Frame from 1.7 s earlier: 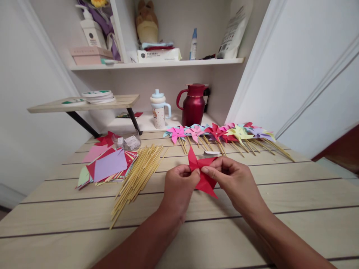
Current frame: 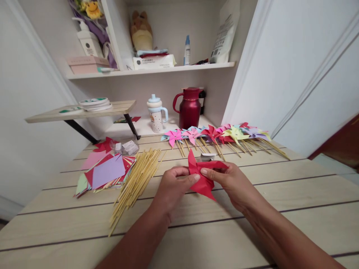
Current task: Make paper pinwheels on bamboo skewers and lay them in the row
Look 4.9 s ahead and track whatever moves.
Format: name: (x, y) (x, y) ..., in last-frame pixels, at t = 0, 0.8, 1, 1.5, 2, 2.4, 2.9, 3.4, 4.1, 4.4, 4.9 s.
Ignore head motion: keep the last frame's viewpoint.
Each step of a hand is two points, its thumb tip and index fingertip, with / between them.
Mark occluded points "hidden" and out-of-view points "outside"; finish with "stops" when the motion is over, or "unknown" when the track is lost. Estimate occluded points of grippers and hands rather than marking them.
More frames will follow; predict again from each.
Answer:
red paper pinwheel: (201, 175) (182, 162) (182, 162) (191, 168) (185, 164) (195, 170) (187, 164) (193, 168) stops
left hand: (203, 175)/(199, 175) (183, 161)/(183, 163) (182, 161)/(182, 161) (191, 167)/(192, 168) (185, 162)/(185, 163) (194, 169)/(196, 173) (187, 164)/(188, 164) (192, 169)/(193, 177) (194, 174)/(195, 180) (194, 173)/(196, 176) (195, 173)/(195, 176)
right hand: (200, 169)/(196, 167) (208, 163)/(207, 159) (200, 175)/(195, 170) (197, 173)/(198, 178) (198, 177)/(193, 172) (198, 172)/(200, 176) (199, 178)/(195, 175) (198, 175)/(201, 181) (199, 175)/(204, 180) (198, 175)/(203, 179) (196, 176)/(195, 175)

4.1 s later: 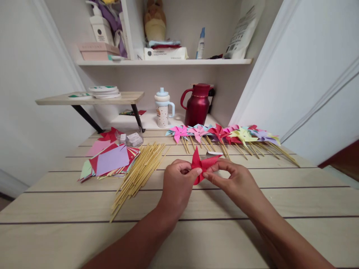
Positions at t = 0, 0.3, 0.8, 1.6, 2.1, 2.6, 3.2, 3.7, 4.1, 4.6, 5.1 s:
left hand: (199, 169)/(200, 176) (200, 169)/(201, 172) (201, 169)/(201, 171) (196, 155)/(200, 160) (207, 170)/(202, 169) (203, 169)/(203, 172) (203, 169)/(207, 173) (202, 170)/(205, 173) (200, 169)/(202, 174) stops
right hand: (204, 171)/(209, 176) (203, 171)/(208, 176) (202, 172)/(200, 171) (208, 164)/(215, 175) (208, 164)/(210, 174) (206, 165)/(209, 171) (208, 162)/(216, 177) (211, 158)/(213, 152) (209, 165)/(208, 168) (209, 162)/(210, 170) (213, 157)/(215, 145)

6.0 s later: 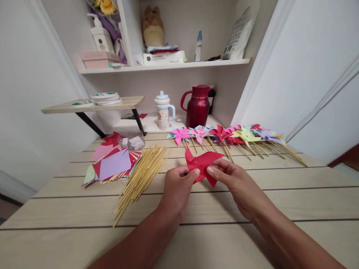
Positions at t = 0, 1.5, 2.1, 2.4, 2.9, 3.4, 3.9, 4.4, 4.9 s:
left hand: (202, 169)/(203, 174) (197, 159)/(204, 166) (205, 169)/(203, 176) (203, 170)/(203, 176) (193, 169)/(196, 173) (202, 171)/(203, 177) (203, 171)/(202, 176) (204, 172)/(203, 177) (201, 171)/(202, 174)
right hand: (206, 166)/(207, 169) (209, 164)/(217, 174) (206, 168)/(215, 176) (203, 169)/(215, 177) (213, 161)/(212, 173) (209, 163)/(214, 172) (207, 164)/(214, 172) (207, 165)/(214, 173) (209, 163)/(213, 168)

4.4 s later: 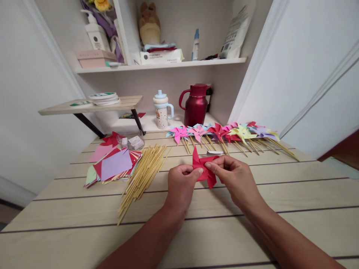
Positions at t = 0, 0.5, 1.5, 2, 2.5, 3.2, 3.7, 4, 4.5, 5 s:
red paper pinwheel: (204, 167) (201, 166) (205, 168) (206, 166) (204, 167) (203, 169) (205, 167) (202, 164) (186, 158) (179, 156)
left hand: (203, 169)/(203, 174) (200, 168)/(201, 171) (203, 170)/(202, 173) (192, 156)/(198, 162) (198, 163)/(193, 160) (205, 171)/(201, 173) (204, 169)/(203, 168) (201, 167)/(201, 165) (186, 163)/(187, 162) (179, 160)/(180, 160)
right hand: (206, 163)/(213, 170) (208, 160)/(212, 165) (205, 167)/(203, 169) (206, 164)/(203, 163) (204, 165)/(203, 165) (203, 168)/(203, 168) (205, 166)/(203, 165) (210, 157)/(208, 164) (212, 154)/(208, 159) (203, 171)/(204, 174)

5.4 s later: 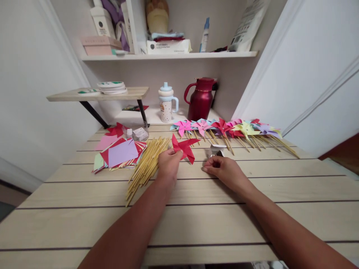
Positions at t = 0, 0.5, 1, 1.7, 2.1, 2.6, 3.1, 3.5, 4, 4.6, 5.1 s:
red paper pinwheel: (184, 147) (186, 148) (187, 149) (200, 153) (200, 152) (202, 154) (204, 155) (205, 157) (207, 156) (218, 157) (207, 155)
left hand: (184, 152)/(186, 152) (185, 153)/(187, 153) (187, 152)/(187, 152) (199, 158)/(199, 159) (198, 158)/(199, 159) (199, 158)/(201, 158) (199, 158)/(201, 162) (199, 159)/(204, 163) (200, 158)/(204, 163) (203, 157)/(212, 157) (200, 157)/(204, 157)
right hand: (205, 169)/(207, 170) (204, 168)/(204, 168) (204, 167)/(205, 170) (206, 157)/(207, 158) (207, 157)/(207, 158) (207, 156)/(209, 158) (207, 156)/(207, 159) (209, 155)/(210, 159) (210, 154)/(216, 151) (207, 157)/(210, 140) (199, 158)/(200, 152)

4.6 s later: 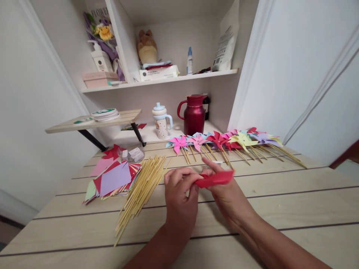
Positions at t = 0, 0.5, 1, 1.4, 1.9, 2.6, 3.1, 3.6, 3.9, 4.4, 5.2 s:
red paper pinwheel: (212, 179) (202, 176) (185, 170) (177, 168) (176, 166) (197, 172) (195, 172) (200, 177) (203, 179) (205, 180) (202, 179)
left hand: (195, 180)/(204, 180) (195, 179)/(199, 178) (183, 174)/(183, 180) (177, 171)/(177, 179) (178, 169)/(180, 171) (200, 175)/(200, 174) (193, 170)/(198, 169) (199, 175)/(203, 176) (201, 176)/(206, 178) (205, 182)/(203, 186) (198, 178)/(197, 183)
right hand: (199, 179)/(204, 159) (193, 181)/(194, 173) (194, 179)/(197, 169) (196, 186)/(192, 184) (207, 171)/(203, 168) (207, 169)/(210, 168) (207, 167)/(208, 156) (204, 174)/(204, 172) (203, 175)/(210, 180) (207, 176)/(213, 179) (209, 170)/(210, 175)

